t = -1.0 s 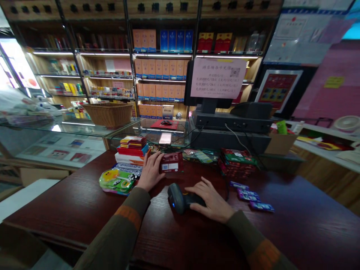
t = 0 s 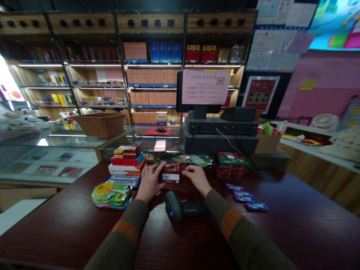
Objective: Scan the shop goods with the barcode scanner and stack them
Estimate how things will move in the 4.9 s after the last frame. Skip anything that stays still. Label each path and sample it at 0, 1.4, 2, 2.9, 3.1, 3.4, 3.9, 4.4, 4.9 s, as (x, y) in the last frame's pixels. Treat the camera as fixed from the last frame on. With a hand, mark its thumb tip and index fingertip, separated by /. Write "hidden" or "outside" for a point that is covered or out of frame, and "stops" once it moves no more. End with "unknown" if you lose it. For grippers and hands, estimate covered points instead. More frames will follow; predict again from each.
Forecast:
dark red and green snack packet: (171, 173) (166, 169) (160, 170) stops
left hand: (163, 182)/(164, 163) (152, 171)/(154, 170) (150, 169)/(152, 167) unknown
right hand: (182, 171)/(183, 173) (181, 168)/(177, 167) (170, 168)/(167, 170) (163, 175)/(164, 170) (164, 174)/(164, 170) (165, 175)/(165, 170) (168, 175)/(166, 170) (184, 172)/(181, 166) (216, 167)/(209, 161)

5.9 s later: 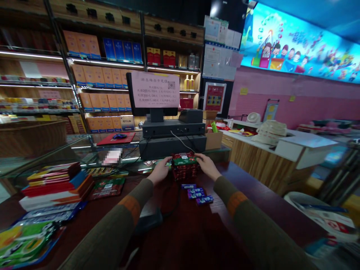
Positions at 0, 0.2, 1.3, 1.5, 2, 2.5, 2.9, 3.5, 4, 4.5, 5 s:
dark red and green snack packet: (183, 159) (184, 159) (179, 156) (170, 158) (144, 168) (134, 172) (129, 182) (123, 186) (119, 188) (117, 190) (113, 192)
left hand: (167, 168)/(173, 158) (169, 167)/(175, 157) (168, 166)/(173, 156) (156, 167)/(161, 156) (130, 172)/(133, 164) (118, 179)/(118, 179) (115, 182)/(114, 176) (120, 198)/(115, 172) (117, 198)/(112, 175) (112, 200)/(111, 178) (109, 202)/(107, 181)
right hand: (197, 158)/(194, 155) (196, 158)/(192, 156) (193, 160)/(187, 154) (188, 165)/(178, 156) (160, 171)/(156, 164) (148, 175)/(150, 174) (141, 178)/(145, 180) (136, 178)/(140, 181) (130, 181)/(134, 184) (131, 182)/(135, 184) (131, 184)/(130, 181)

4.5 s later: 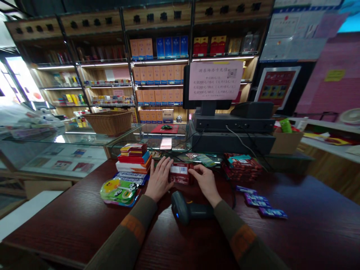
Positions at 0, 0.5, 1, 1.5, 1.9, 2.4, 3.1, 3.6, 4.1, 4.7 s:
black barcode scanner: (188, 209) (188, 209) (188, 209) (188, 209) (186, 202) (186, 190) (183, 191) (187, 199) (187, 203) (187, 204)
dark red and green snack packet: (178, 173) (175, 173) (168, 171) (166, 170) (166, 171) (165, 170) (165, 169) (165, 170) (165, 170) (169, 172)
left hand: (172, 179)/(173, 161) (170, 180)/(170, 163) (162, 178)/(162, 161) (160, 178)/(159, 161) (160, 178)/(159, 161) (161, 177)/(160, 160) (160, 176)/(159, 160) (160, 176)/(159, 160) (159, 176)/(159, 160) (163, 178)/(163, 161)
right hand: (189, 169)/(191, 171) (190, 170)/(187, 167) (197, 178)/(193, 177) (199, 226)/(191, 193) (199, 215)/(190, 199) (191, 204)/(191, 187) (187, 206)/(188, 190) (192, 216)/(190, 196) (192, 213)/(190, 198) (188, 175)/(186, 170)

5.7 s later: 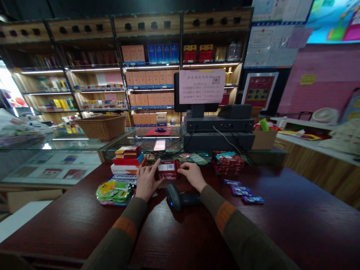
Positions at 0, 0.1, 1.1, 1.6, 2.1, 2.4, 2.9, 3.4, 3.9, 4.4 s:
dark red and green snack packet: (166, 170) (167, 169) (162, 161) (159, 166) stops
left hand: (162, 177)/(158, 159) (163, 177)/(157, 159) (149, 165)/(150, 164) (147, 166)/(150, 165) unknown
right hand: (178, 170)/(179, 171) (179, 169)/(179, 170) (177, 163)/(175, 164) (173, 165)/(169, 165) (171, 167)/(167, 167) (171, 169)/(164, 166) (172, 170)/(165, 166) (172, 172)/(166, 165) (181, 172)/(173, 164) (206, 171)/(196, 162)

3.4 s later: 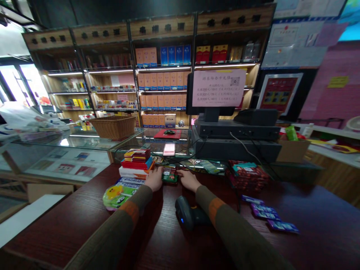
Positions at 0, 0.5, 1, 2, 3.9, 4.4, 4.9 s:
dark red and teal snack packet: (247, 167) (247, 167) (247, 167) (247, 167) (243, 172) (229, 169) (207, 172)
left hand: (158, 179)/(163, 169) (162, 178)/(167, 169) (186, 177)/(191, 168) (224, 178)/(227, 165) unknown
right hand: (183, 180)/(175, 171) (192, 181)/(184, 171) (222, 183)/(210, 171) (277, 178)/(263, 167) (271, 190)/(255, 171) (250, 181)/(241, 168) (221, 178)/(219, 174)

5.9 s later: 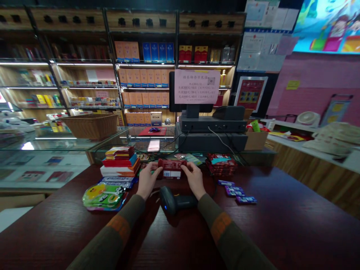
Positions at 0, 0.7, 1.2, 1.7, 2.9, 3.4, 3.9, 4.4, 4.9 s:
black barcode scanner: (175, 202) (175, 202) (175, 202) (175, 202) (174, 200) (174, 194) (173, 198) (173, 198) (175, 204)
dark red and teal snack packet: (172, 169) (167, 171) (166, 172) (165, 172) (158, 174) (156, 170) stops
left hand: (162, 167)/(159, 165) (162, 181)/(159, 159) (160, 180)/(159, 161) (159, 180)/(160, 163) (149, 183)/(152, 165) (151, 181)/(150, 163) (153, 178)/(149, 161) stops
right hand: (182, 165)/(183, 168) (177, 166)/(178, 167) (175, 167)/(177, 168) (177, 167)/(176, 164) (181, 213)/(176, 196) (180, 204)/(176, 188) (181, 208)/(175, 193) (181, 210)/(175, 192) (181, 218)/(176, 196)

